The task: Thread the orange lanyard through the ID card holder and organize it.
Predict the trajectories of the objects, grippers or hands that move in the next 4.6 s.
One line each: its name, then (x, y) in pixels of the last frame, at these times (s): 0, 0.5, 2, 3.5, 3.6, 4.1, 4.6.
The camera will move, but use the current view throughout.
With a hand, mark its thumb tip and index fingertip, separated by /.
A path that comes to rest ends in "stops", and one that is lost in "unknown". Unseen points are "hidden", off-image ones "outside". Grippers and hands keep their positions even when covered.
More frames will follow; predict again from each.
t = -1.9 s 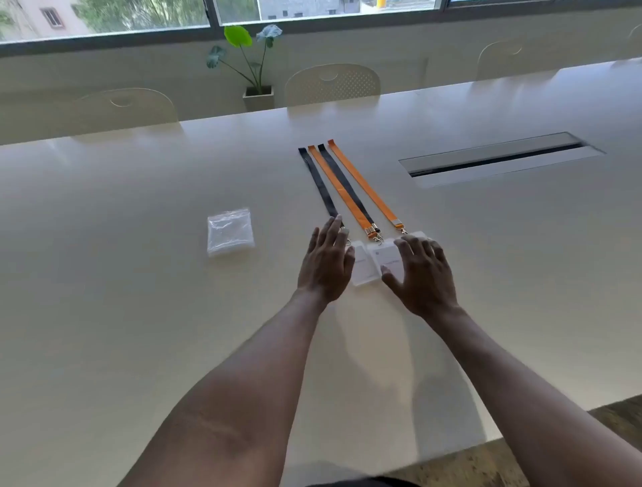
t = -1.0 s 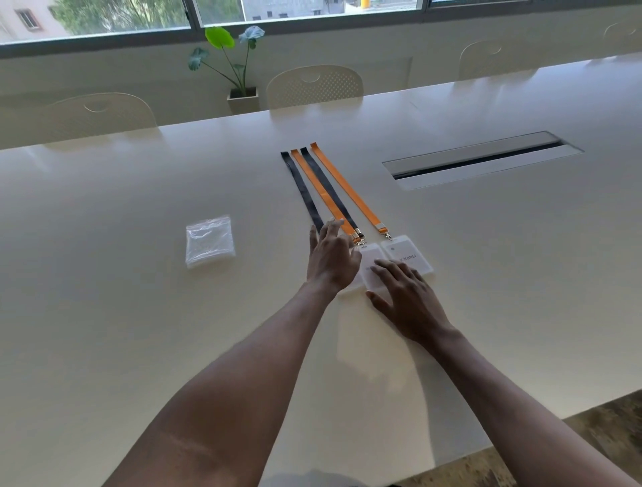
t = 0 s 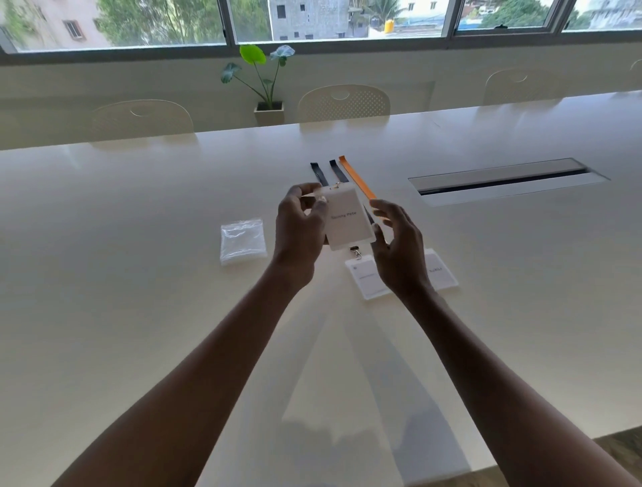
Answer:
ID card holder with orange lanyard: (345, 216) (295, 274) (259, 279) (304, 311) (305, 308) (304, 312) (285, 293)
left hand: (317, 201)/(316, 189) (282, 270)/(279, 252) (257, 286)/(251, 270) (282, 309)/(287, 290) (282, 310)/(285, 289) (288, 316)/(287, 295) (270, 298)/(266, 279)
right hand: (371, 227)/(372, 202) (284, 269)/(287, 267) (267, 327)/(257, 353) (315, 231)/(314, 219) (312, 243)/(311, 234) (292, 274)/(303, 272) (272, 303)/(273, 307)

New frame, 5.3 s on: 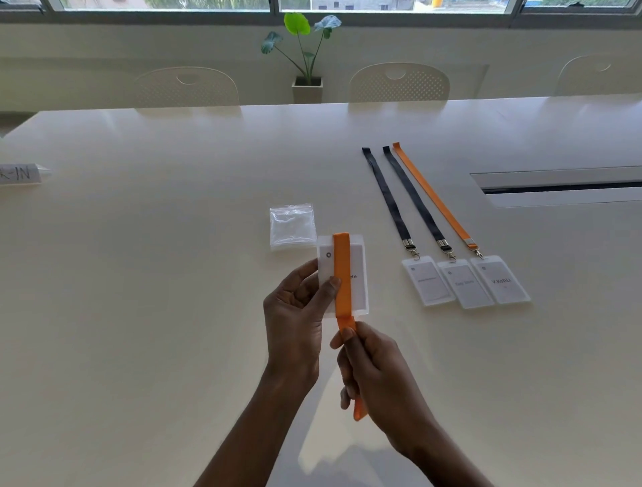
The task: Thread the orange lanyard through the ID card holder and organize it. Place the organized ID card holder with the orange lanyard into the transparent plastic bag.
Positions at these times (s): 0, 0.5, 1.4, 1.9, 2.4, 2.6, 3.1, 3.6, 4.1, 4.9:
ID card holder with orange lanyard: (343, 276) (347, 289) (360, 313) (360, 330) (364, 342) (366, 343) (366, 342) (360, 334) stops
transparent plastic zip bag: (293, 226) (293, 226) (293, 226) (293, 226) (293, 226) (293, 226) (293, 226) (293, 226) (290, 220) (288, 212)
left hand: (334, 282)/(325, 262) (338, 302)/(328, 281) (346, 317)/(344, 298) (360, 334)/(342, 305) (364, 345)/(349, 312) (365, 345)/(349, 314) (336, 326)/(327, 300) (297, 266)/(291, 243) (298, 245)/(290, 231) (297, 248)/(294, 228)
right hand: (347, 332)/(331, 350) (356, 309)/(340, 318) (361, 283)/(357, 271) (363, 300)/(357, 290) (364, 310)/(359, 300) (362, 311)/(361, 293) (362, 304)/(368, 284) (334, 242)/(334, 241) (312, 224)/(316, 231) (307, 220)/(310, 221)

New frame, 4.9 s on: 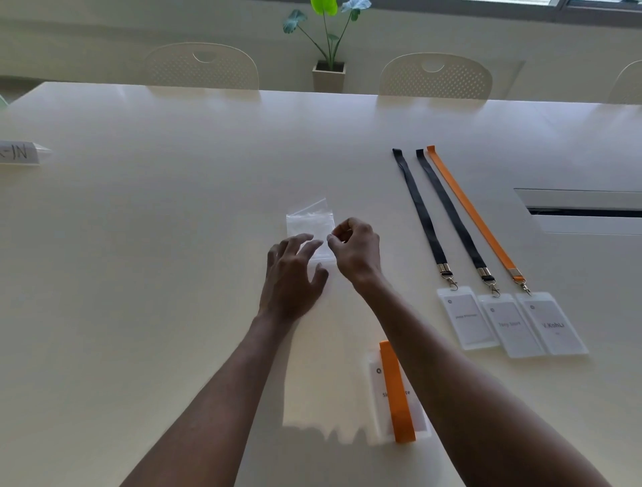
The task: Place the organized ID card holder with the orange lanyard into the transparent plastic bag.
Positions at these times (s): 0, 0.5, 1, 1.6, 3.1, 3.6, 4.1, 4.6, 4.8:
transparent plastic zip bag: (312, 226) (315, 259) (317, 311) (308, 352) (355, 364) (345, 375) (351, 371) (348, 370) (345, 368)
left hand: (318, 266)/(316, 243) (263, 239)/(292, 252) (288, 310)/(285, 299) (312, 360)/(298, 352) (335, 380)/(339, 377) (317, 378)/(320, 376) (327, 382)/(331, 369) (331, 392)/(332, 379) (325, 394)/(328, 380)
right hand: (332, 235)/(335, 236) (344, 273)/(344, 272) (344, 345)/(352, 329) (309, 388)/(322, 372) (343, 383)/(342, 392) (364, 375)/(366, 387) (334, 386)/(352, 390) (342, 378)/(362, 365) (353, 374)/(350, 350)

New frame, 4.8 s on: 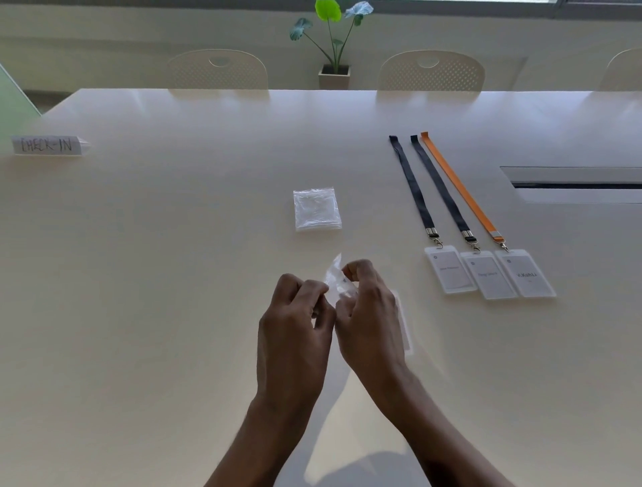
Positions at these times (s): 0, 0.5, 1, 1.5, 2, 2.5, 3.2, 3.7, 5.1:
ID card holder with orange lanyard: (404, 326) (404, 326) (390, 321) (388, 307) (409, 258) (381, 279) (388, 268) (379, 277) (367, 294)
transparent plastic zip bag: (338, 281) (300, 279) (334, 300) (341, 301) (353, 299) (351, 282) (360, 264) (359, 274) (361, 295)
left hand: (323, 303)/(325, 290) (279, 284)/(284, 273) (318, 296)/(325, 296) (332, 297)/(339, 296) (346, 287)/(351, 285) (346, 274)/(346, 269) (376, 287)/(371, 271) (369, 282)/(368, 271) (343, 269)/(344, 266)
right hand: (346, 295)/(343, 274) (366, 269)/(378, 261) (376, 295)/(390, 280) (386, 290)/(395, 282) (412, 276)/(429, 275) (379, 300)/(397, 304) (376, 283)/(400, 279) (372, 286)/(383, 283) (386, 278)/(399, 257)

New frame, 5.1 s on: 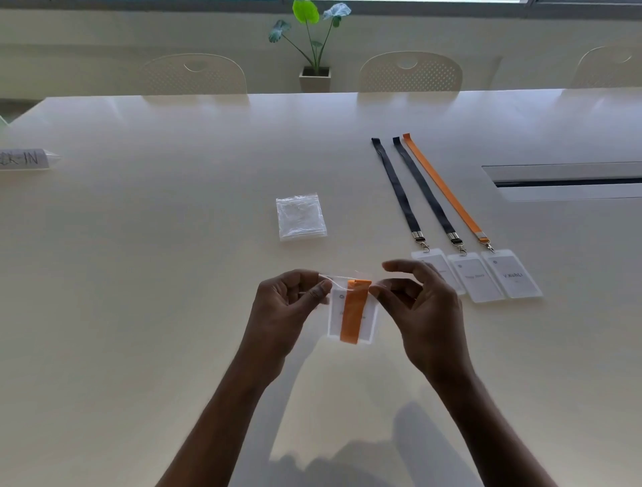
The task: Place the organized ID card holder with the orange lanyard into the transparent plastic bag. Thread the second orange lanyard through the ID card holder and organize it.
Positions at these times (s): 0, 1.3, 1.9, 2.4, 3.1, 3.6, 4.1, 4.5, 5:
ID card holder with orange lanyard: (353, 313) (353, 316) (311, 315) (200, 307) (175, 287) stops
transparent plastic zip bag: (348, 309) (348, 315) (309, 315) (202, 308) (177, 288) stops
left hand: (328, 283)/(329, 279) (323, 295)/(320, 290) (271, 286)/(273, 283) (168, 283)/(169, 281) (149, 262)/(147, 264) (173, 263)/(167, 254) (351, 272)/(345, 255) (465, 281)/(455, 258) (482, 288)/(478, 274)
right hand: (373, 290)/(385, 268) (383, 291)/(379, 298) (340, 280)/(331, 284) (226, 274)/(224, 281) (200, 258)/(202, 263) (224, 269)/(223, 273) (385, 269)/(384, 267) (497, 275)/(504, 263) (506, 276)/(530, 261)

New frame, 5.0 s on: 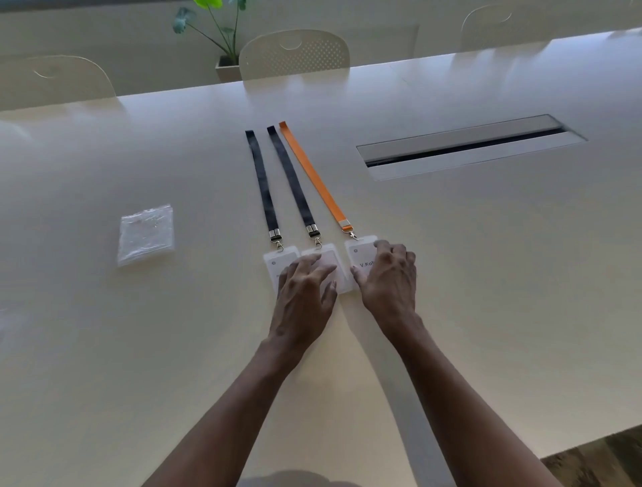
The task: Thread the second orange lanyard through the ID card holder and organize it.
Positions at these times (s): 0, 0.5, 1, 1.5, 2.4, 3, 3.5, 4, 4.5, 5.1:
ID card holder with orange lanyard: (366, 261) (379, 248) (249, 247) (127, 286) (76, 279) (85, 287) (104, 288) (135, 312) (164, 314) (139, 254)
left hand: (331, 283)/(330, 267) (334, 278)/(331, 259) (224, 239)/(237, 235) (61, 277)/(89, 271) (14, 298)/(31, 268) (73, 292)/(68, 282) (97, 297)/(105, 283) (92, 321)/(120, 302) (95, 329)/(128, 304) (74, 265)/(78, 245)
right hand: (354, 266)/(379, 246) (383, 242)/(388, 239) (246, 247)/(257, 239) (127, 296)/(120, 257) (76, 331)/(53, 339) (68, 345)/(57, 363) (87, 336)/(41, 326) (107, 246)/(112, 221) (174, 203)/(161, 202) (157, 266)/(171, 253)

